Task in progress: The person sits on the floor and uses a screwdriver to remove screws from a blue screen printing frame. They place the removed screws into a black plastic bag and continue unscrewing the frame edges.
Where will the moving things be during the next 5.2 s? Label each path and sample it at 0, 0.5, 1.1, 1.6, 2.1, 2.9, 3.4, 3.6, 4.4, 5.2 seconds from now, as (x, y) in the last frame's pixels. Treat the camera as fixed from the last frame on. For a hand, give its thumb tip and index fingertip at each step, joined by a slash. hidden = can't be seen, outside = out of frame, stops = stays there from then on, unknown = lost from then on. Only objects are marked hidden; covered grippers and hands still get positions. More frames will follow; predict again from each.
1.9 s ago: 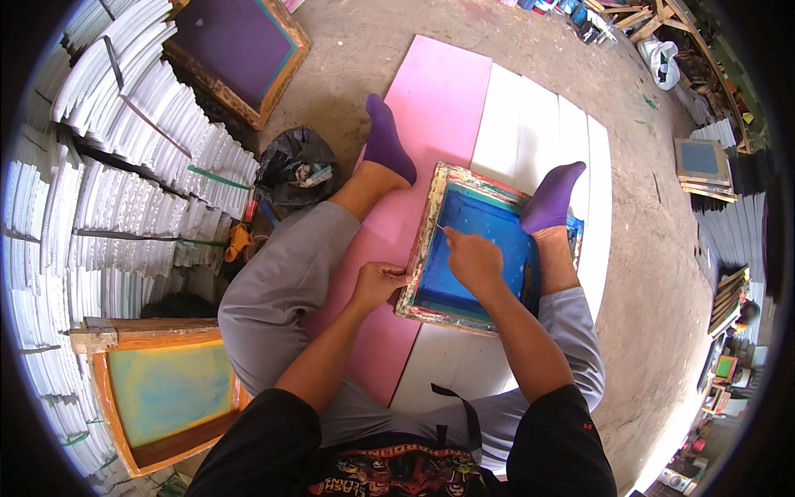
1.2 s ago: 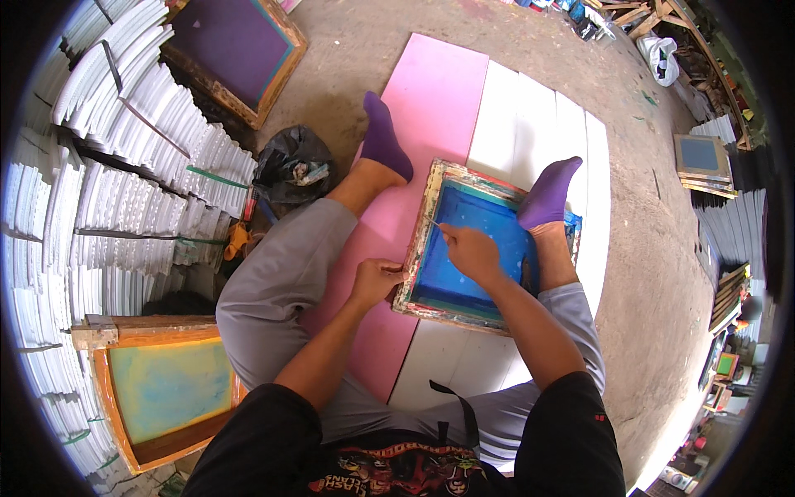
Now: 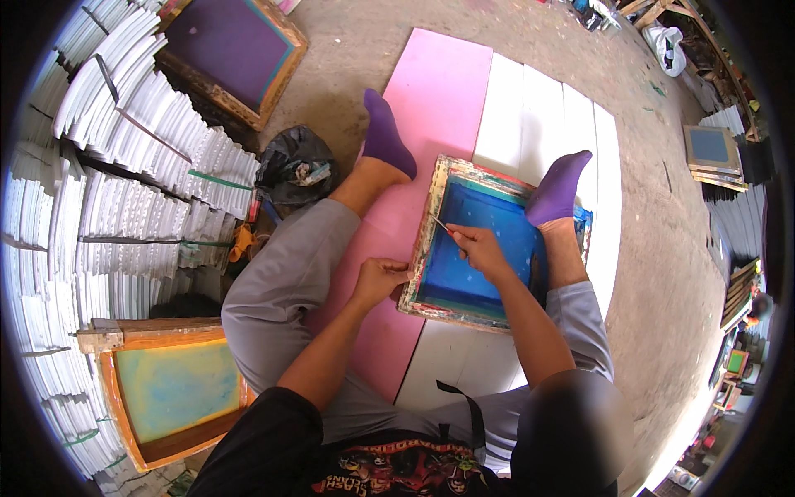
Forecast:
right hand: (456, 231)/(448, 226) (458, 225)/(453, 215) (460, 230)/(453, 216) (455, 226)/(450, 217) (456, 225)/(451, 215) (457, 218)/(451, 208) (459, 226)/(457, 217) (459, 227)/(454, 218) (457, 233)/(455, 222) (454, 224)/(448, 215)

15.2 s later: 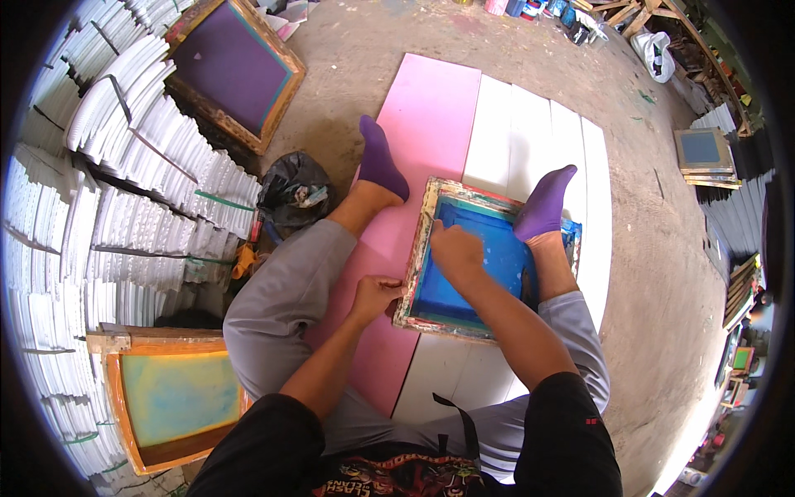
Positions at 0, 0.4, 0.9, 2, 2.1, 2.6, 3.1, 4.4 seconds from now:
right hand: (443, 236)/(442, 226) (446, 234)/(443, 228) (448, 229)/(441, 221) (448, 220)/(442, 216) (451, 223)/(446, 217) stops

